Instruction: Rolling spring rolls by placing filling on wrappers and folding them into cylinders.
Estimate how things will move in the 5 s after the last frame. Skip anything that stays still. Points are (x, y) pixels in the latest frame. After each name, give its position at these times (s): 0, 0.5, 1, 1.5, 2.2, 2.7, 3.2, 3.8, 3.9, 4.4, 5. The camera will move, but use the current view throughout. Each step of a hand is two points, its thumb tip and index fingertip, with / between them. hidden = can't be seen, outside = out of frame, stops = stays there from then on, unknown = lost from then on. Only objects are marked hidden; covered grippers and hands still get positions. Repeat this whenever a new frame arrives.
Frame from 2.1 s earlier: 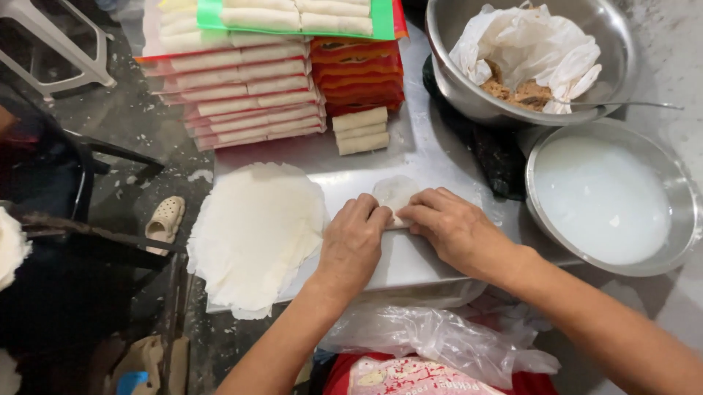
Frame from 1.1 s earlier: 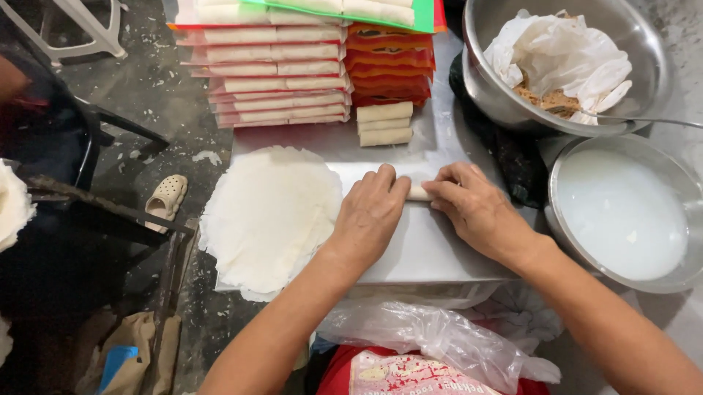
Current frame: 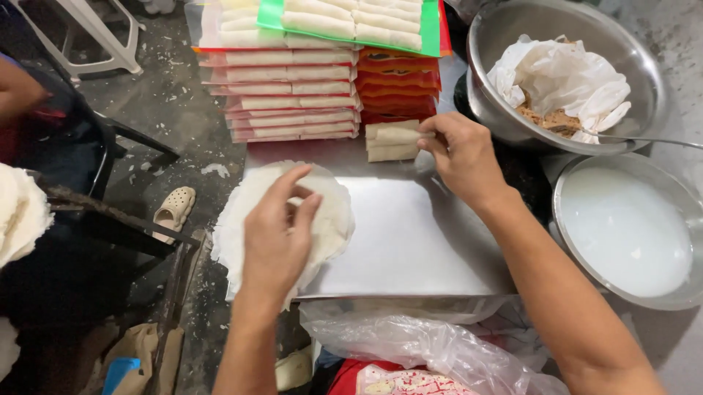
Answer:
round white wrapper for a spring roll: (297, 225) (298, 227) (340, 237) (384, 241) (380, 254) (471, 210) (430, 220) (425, 242) (426, 242) (411, 238) (421, 239)
creased white wrapper with ragged edge: (294, 233) (297, 234) (341, 244) (385, 248) (363, 263) (301, 224) (298, 225) (286, 226) stops
left hand: (318, 197)/(312, 167) (256, 230)/(241, 195) (332, 221)/(323, 201) (355, 232)/(329, 195) (339, 209)/(343, 211) (250, 174)/(257, 186) (288, 190)/(277, 168) (421, 292)/(423, 299) (417, 287)/(418, 293) (414, 282)/(417, 292) (418, 287)/(417, 297)
right hand: (417, 139)/(418, 130) (383, 160)/(379, 151) (356, 238)/(347, 202) (367, 240)/(379, 226) (384, 212)/(382, 220) (522, 167)/(513, 176) (482, 188)/(478, 178) (553, 249)/(568, 218) (559, 247)/(571, 221) (408, 232)/(427, 185) (455, 226)/(460, 206)

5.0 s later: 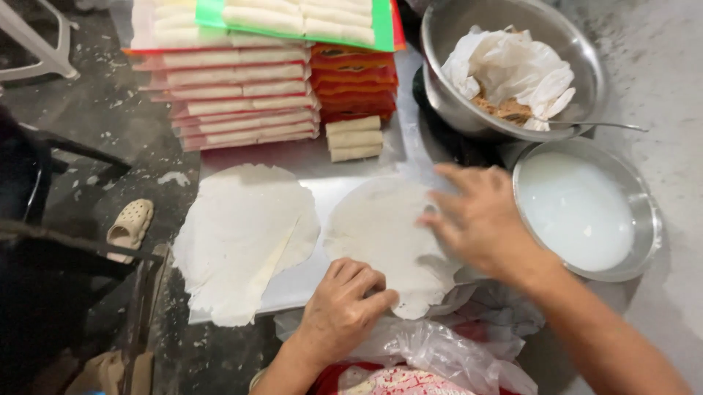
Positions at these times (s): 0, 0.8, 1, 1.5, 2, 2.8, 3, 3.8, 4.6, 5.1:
round white wrapper for a spring roll: (390, 239) (397, 242) (397, 243) (396, 242) (396, 244) (398, 239) (398, 235) (395, 240) (397, 236) (394, 216)
metal fork: (577, 123) (547, 77) (537, 86) (540, 90) (528, 107) (465, 225) (443, 269) (457, 254) (548, 106) (565, 122)
left hand: (390, 288)/(390, 298) (386, 283)/(390, 298) (388, 284)/(391, 297) (385, 281)/(389, 296) (385, 283)/(387, 300) (385, 277)/(394, 288) (386, 262)/(386, 271) (384, 286)/(387, 293) (396, 282)/(386, 282) (377, 220)/(389, 222)
right hand: (422, 222)/(426, 201) (600, 66)/(552, 70) (568, 77)/(538, 81) (551, 91)/(545, 102) (546, 105)/(529, 112) (512, 244)/(470, 224) (476, 283)/(442, 270) (505, 265)/(467, 254) (592, 116)/(566, 103) (413, 232)/(393, 213)

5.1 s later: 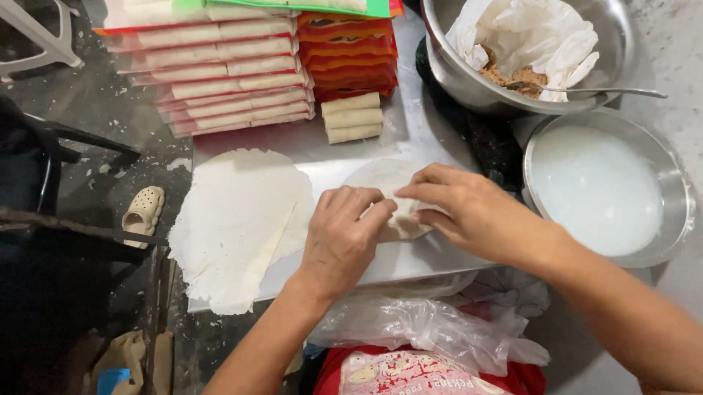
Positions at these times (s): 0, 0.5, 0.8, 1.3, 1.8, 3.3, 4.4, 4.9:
round white wrapper for a spring roll: (395, 200) (397, 197) (395, 208) (394, 202) (395, 203) (390, 203) (395, 190) (394, 179)
left hand: (377, 204)/(389, 207) (390, 214)/(388, 220) (401, 249)/(398, 248) (407, 241)/(406, 235) (395, 232)/(422, 223) (378, 217)/(377, 227) (370, 205)/(375, 199) (370, 179)/(371, 185)
right hand: (416, 217)/(395, 196) (413, 224)/(404, 217) (410, 254)/(405, 248) (414, 231)/(413, 235) (458, 228)/(459, 218) (398, 228)/(398, 222) (411, 201)/(405, 197) (411, 180)/(407, 179)

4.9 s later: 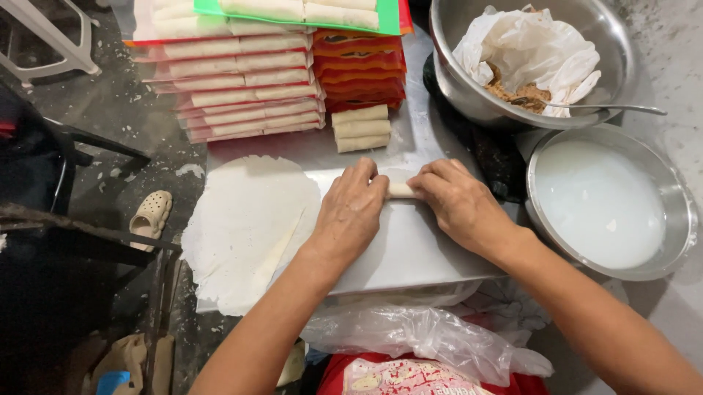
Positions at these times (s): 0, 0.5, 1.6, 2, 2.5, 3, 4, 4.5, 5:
round white wrapper for a spring roll: (400, 189) (400, 172) (364, 153) stops
creased white wrapper with ragged edge: (252, 230) (252, 230) (252, 230) (251, 228) (318, 200) (454, 193) (397, 236) stops
left hand: (377, 189)/(377, 194) (377, 183)/(381, 179) (242, 208)/(236, 185) (200, 231)/(180, 211) (295, 256)/(307, 246) (374, 226)/(373, 177) (377, 290)/(391, 277) (370, 280)/(390, 279) (375, 288)/(396, 281)
right hand: (416, 190)/(413, 190) (422, 177)/(412, 173) (381, 152)/(381, 150) (380, 144)/(382, 149) (344, 217)/(310, 147) (498, 181)/(497, 158) (391, 239)/(395, 185) (394, 212)/(399, 168) (419, 202)/(425, 180)

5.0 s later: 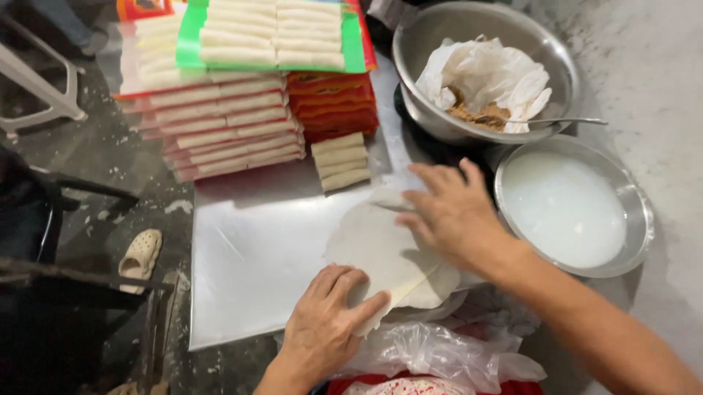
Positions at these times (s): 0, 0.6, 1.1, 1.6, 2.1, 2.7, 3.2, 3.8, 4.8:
metal fork: (540, 121) (519, 113) (551, 80) (563, 67) (557, 49) (553, 47) (532, 57) (536, 53) (527, 43)
white plastic bag of brown filling: (483, 86) (488, 85) (484, 97) (498, 89) (492, 81) (486, 90) (477, 84) (485, 74) (487, 74)
left hand: (364, 306)/(382, 297) (450, 75)/(450, 18) (443, 66)/(443, 45) (476, 67)/(498, 40) (469, 21)/(485, 1) (444, 89)/(444, 95) (429, 86)/(419, 99) (427, 67)/(417, 78) (426, 79)/(418, 98)
right hand: (399, 220)/(404, 199) (562, 116)/(552, 122) (597, 71)/(556, 85) (589, 81)/(547, 88) (595, 57)/(555, 68) (569, 72)/(539, 85) (532, 85)/(515, 93) (542, 83)/(523, 98) (532, 89)/(505, 97)

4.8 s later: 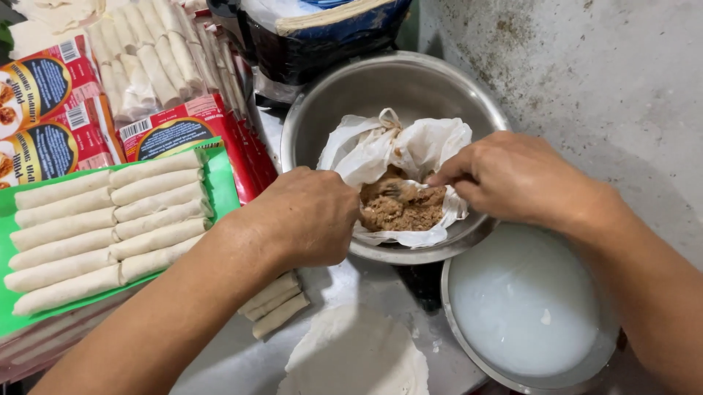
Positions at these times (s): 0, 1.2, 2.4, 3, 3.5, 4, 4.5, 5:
metal fork: (424, 184) (423, 190) (347, 260) stops
white plastic bag of brown filling: (398, 179) (395, 172) (398, 166) (364, 163) (404, 179) (410, 176) (391, 177) (399, 173)
left hand: (323, 221)/(322, 241) (305, 217)/(312, 233) (345, 217)/(356, 231) (340, 213)/(351, 215) (327, 203)/(336, 222) (337, 199)/(340, 209) (344, 186)/(345, 196) (328, 195)/(337, 205)
right hand: (456, 181)/(431, 184) (467, 179)/(444, 193) (462, 136)/(455, 76) (399, 138)/(405, 87) (469, 173)/(438, 145) (443, 222)/(422, 238) (384, 107)/(373, 112) (450, 229)/(454, 250)

